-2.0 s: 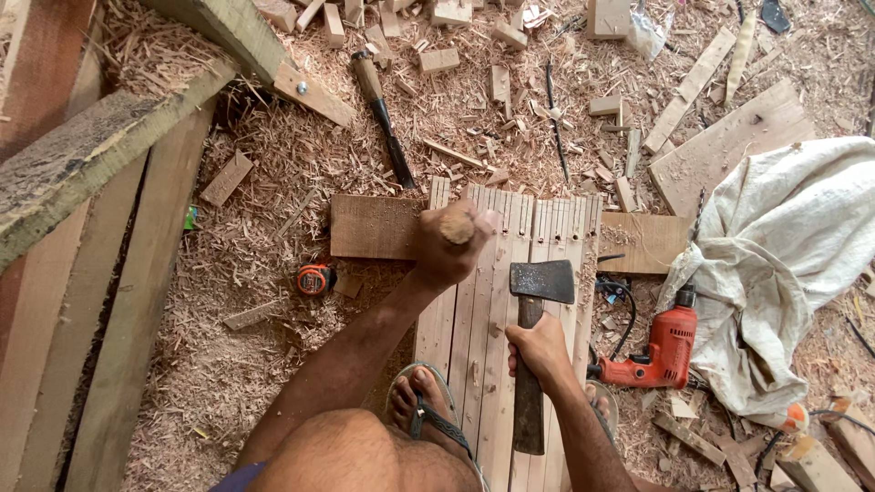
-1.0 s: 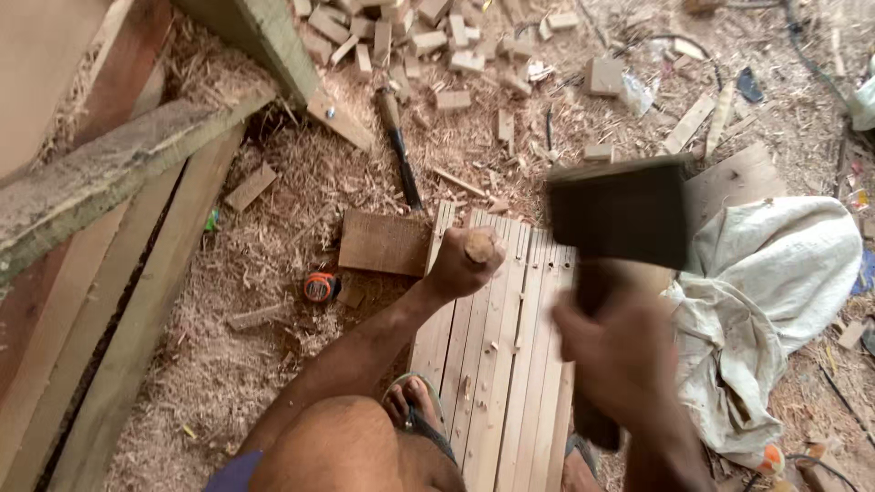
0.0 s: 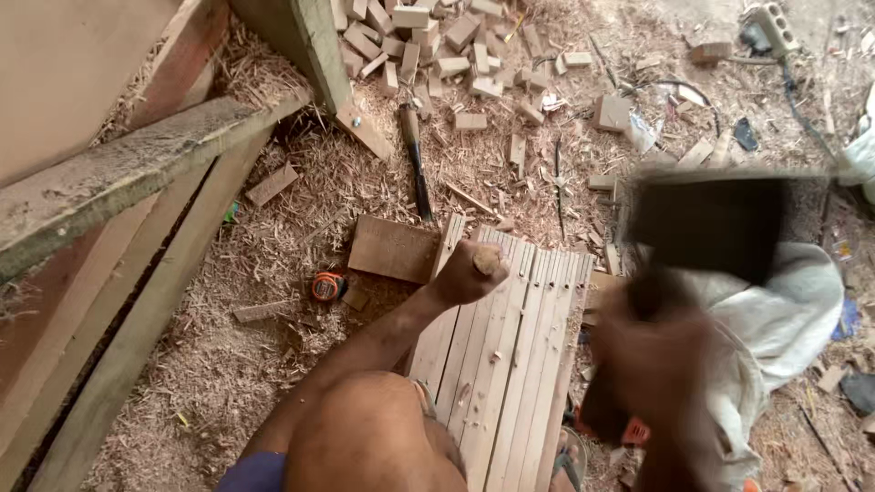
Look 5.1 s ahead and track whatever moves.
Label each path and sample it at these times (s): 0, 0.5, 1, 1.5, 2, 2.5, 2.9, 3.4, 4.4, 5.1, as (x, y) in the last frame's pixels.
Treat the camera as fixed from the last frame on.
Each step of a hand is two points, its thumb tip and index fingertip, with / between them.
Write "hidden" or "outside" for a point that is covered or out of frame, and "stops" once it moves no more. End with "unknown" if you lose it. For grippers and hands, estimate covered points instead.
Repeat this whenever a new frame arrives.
hatchet with dark wooden handle: (662, 292) (666, 280) (518, 294) (651, 279) (623, 285) (503, 319) (610, 302) (514, 306) (523, 344) (525, 343)
chisel with wooden handle and metal ring: (485, 264) (488, 261) (471, 223) (484, 244) (482, 266) (475, 223) (459, 298) (473, 232) (454, 298) (455, 311)
left hand: (504, 263)/(486, 278) (507, 258)/(481, 271) (508, 190)/(490, 199) (504, 246)/(482, 263) (502, 265)/(482, 274) (513, 186)/(509, 182) (484, 309)/(463, 317) (502, 208)/(496, 220) (494, 291)/(476, 299) (483, 345)/(462, 344)
right hand: (606, 304)/(612, 302) (600, 300)/(622, 278) (501, 322)/(514, 292) (600, 292)/(613, 296) (585, 303)/(593, 300) (485, 336)/(490, 329) (571, 303)/(582, 310) (503, 323)/(514, 307) (503, 344)/(507, 356) (505, 346)/(509, 357)

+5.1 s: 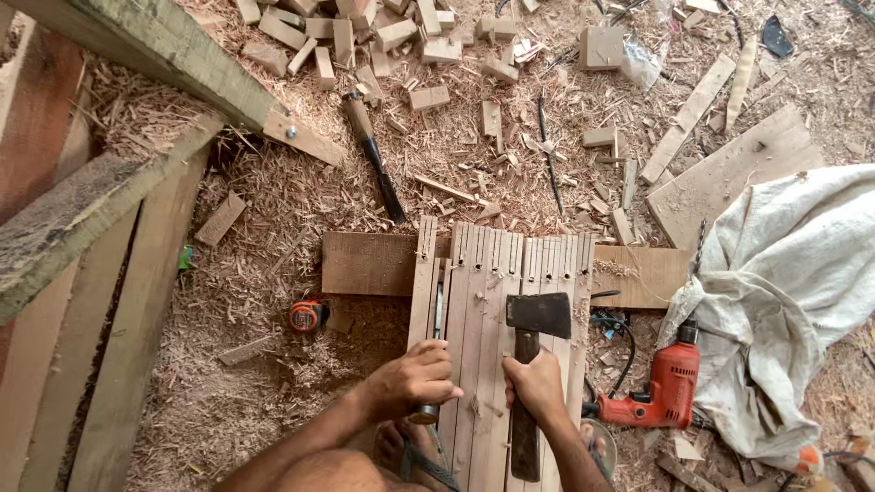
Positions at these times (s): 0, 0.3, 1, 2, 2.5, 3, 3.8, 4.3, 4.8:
hatchet with dark wooden handle: (528, 355) (528, 356) (529, 355) (491, 197) (540, 114) (554, 123) (530, 356) stops
chisel with wooden handle and metal ring: (435, 348) (338, 188) (404, 185) (443, 177) (456, 168) (455, 185) (432, 179) (419, 147) (418, 177)
left hand: (471, 384)/(447, 387) (414, 240)/(398, 253) (433, 167)/(435, 190) (466, 156)/(465, 164) (475, 158)/(473, 168) (470, 178)/(470, 188) (453, 117)/(455, 140) (451, 125)/(449, 148) (446, 164)/(449, 175)
right hand: (506, 362)/(512, 374) (507, 360)/(512, 381) (509, 363)/(513, 375) (492, 204)/(504, 209) (483, 164)/(498, 117) (490, 180)/(498, 147) (510, 369)/(518, 381) (507, 366)/(513, 374) (503, 361)/(511, 374)

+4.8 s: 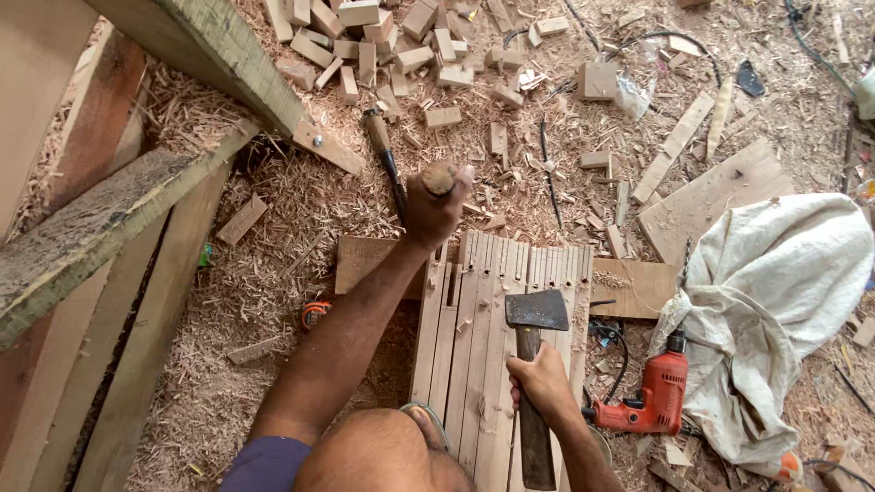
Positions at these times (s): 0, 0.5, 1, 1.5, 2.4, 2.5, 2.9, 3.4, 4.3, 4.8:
hatchet with dark wooden handle: (529, 355) (535, 327) (605, 261) (684, 149) (518, 196) (631, 144) (507, 222) (495, 209) (559, 78) (530, 304)
chisel with wooden handle and metal ring: (437, 186) (449, 190) (454, 187) (413, 177) (462, 203) (466, 193) (462, 215) (457, 205) (447, 188) (447, 188)
left hand: (465, 175)/(466, 185) (474, 174)/(473, 189) (477, 175)/(476, 187) (446, 161)/(447, 180) (484, 178)/(485, 187) (487, 174)/(484, 192) (478, 148)/(483, 166) (481, 132)/(476, 156) (472, 151)/(469, 163) (460, 128)/(471, 128)
right hand: (509, 362)/(517, 375) (515, 341)/(526, 329) (565, 279)/(586, 276) (594, 185)/(612, 188) (517, 237)/(520, 201) (600, 186)/(605, 161) (500, 254)/(506, 218) (497, 238)/(499, 214) (511, 121)/(520, 112) (513, 325)/(522, 333)

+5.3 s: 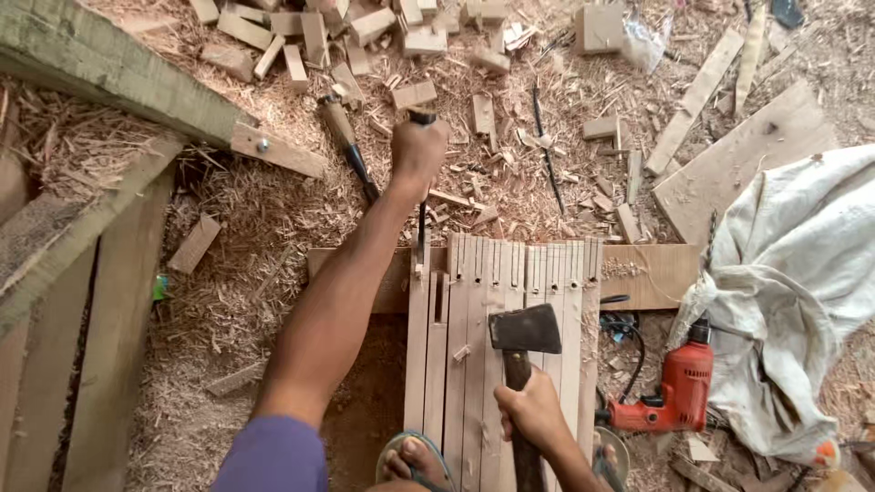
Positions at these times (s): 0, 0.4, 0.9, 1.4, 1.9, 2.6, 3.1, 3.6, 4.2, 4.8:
hatchet with dark wooden handle: (518, 376) (520, 366) (536, 326) (489, 277) (510, 308) (519, 366) (536, 288) (674, 256) (643, 144) (460, 182)
chisel with wooden handle and metal ring: (421, 189) (346, 238) (444, 219) (430, 243) (422, 169) (428, 241) (396, 196) (437, 195) (444, 199) (436, 180)
left hand: (438, 130)/(440, 141) (376, 199)/(380, 239) (452, 199)/(453, 223) (459, 231)/(457, 234) (445, 152)/(445, 170) (459, 245)/(465, 263) (426, 176)/(420, 209) (462, 179)/(455, 201) (468, 192)/(464, 207) (463, 164)/(463, 177)
right hand: (498, 390)/(507, 401) (500, 379)/(508, 382) (514, 354)/(524, 334) (486, 314)/(494, 278) (493, 342)/(503, 336) (503, 389)/(509, 395) (494, 314)/(514, 258) (562, 265)/(596, 259) (483, 247)/(489, 228) (467, 196)/(463, 181)

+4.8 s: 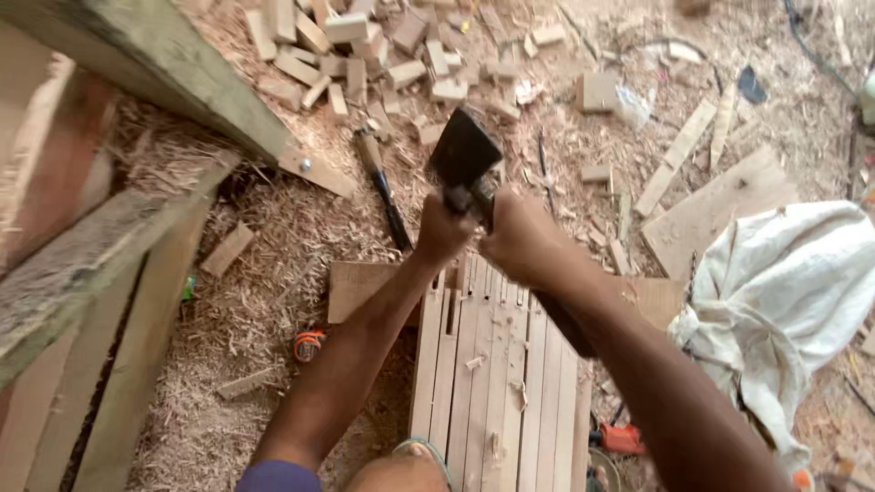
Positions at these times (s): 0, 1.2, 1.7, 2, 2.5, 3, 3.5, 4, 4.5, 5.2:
hatchet with dark wooden handle: (485, 205) (513, 373) (511, 392) (513, 391) (512, 392) (511, 380) (672, 281) (654, 275) (599, 254) (510, 222)
chisel with wooden handle and metal ring: (455, 206) (460, 193) (444, 216) (444, 215) (396, 180) (412, 221) (455, 238) (461, 242) (459, 233) (458, 212)
left hand: (480, 194)/(479, 205) (472, 172)/(473, 181) (462, 170)/(468, 183) (462, 170)/(463, 175) (432, 173)/(428, 201) (445, 204)/(437, 224) (484, 223)/(479, 235) (489, 226)/(480, 243) (487, 220)/(478, 239) (483, 178)/(478, 191)
right hand: (491, 217)/(487, 205) (497, 392)/(504, 394) (497, 414)/(505, 417) (500, 416)/(509, 416) (499, 413)/(509, 414) (497, 403)/(508, 414) (542, 289)/(550, 291) (537, 278)/(542, 287) (533, 252)/(541, 267) (510, 261)/(518, 241)

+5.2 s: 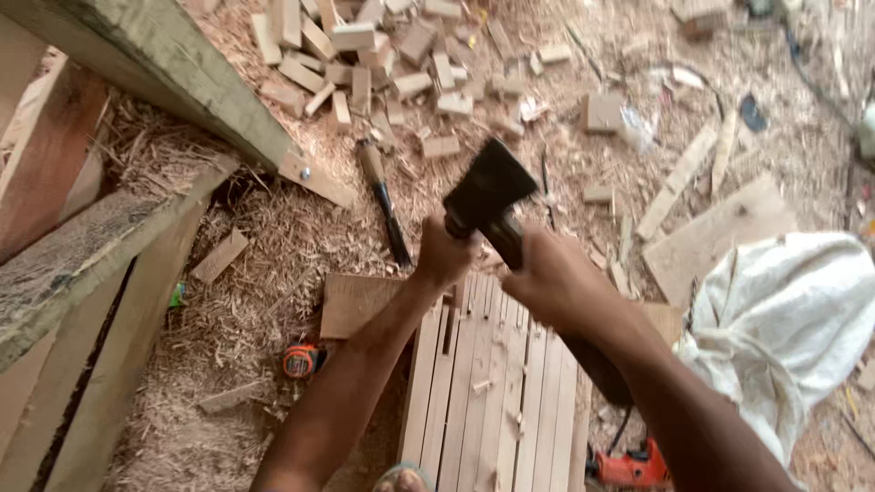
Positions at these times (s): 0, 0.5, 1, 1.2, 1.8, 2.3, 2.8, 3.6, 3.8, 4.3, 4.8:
hatchet with dark wooden handle: (509, 243) (512, 227) (499, 218) (536, 158) (518, 412) (513, 415) (550, 360) (676, 248) (501, 252) (516, 251) (516, 192)
chisel with wooden handle and metal ring: (457, 230) (453, 220) (449, 217) (445, 225) (459, 205) (429, 210) (408, 232) (463, 230) (460, 235) (462, 242) (466, 202)
left hand: (483, 197)/(477, 210) (479, 216)/(478, 223) (476, 198)/(477, 210) (469, 161)/(472, 171) (474, 181)/(477, 197) (445, 159)/(439, 186) (439, 211)/(428, 246) (488, 221)/(481, 234) (483, 223)/(485, 227) (486, 198)/(486, 215) (487, 196)/(486, 210)
right hand: (508, 282)/(516, 262) (510, 255)/(523, 234) (503, 259)/(512, 245) (512, 204)/(525, 190) (498, 426)/(504, 435) (495, 430)/(501, 438) (528, 381)/(535, 373) (571, 245)/(595, 219) (510, 297)/(518, 265) (526, 298)/(525, 274) (508, 220)/(497, 202)

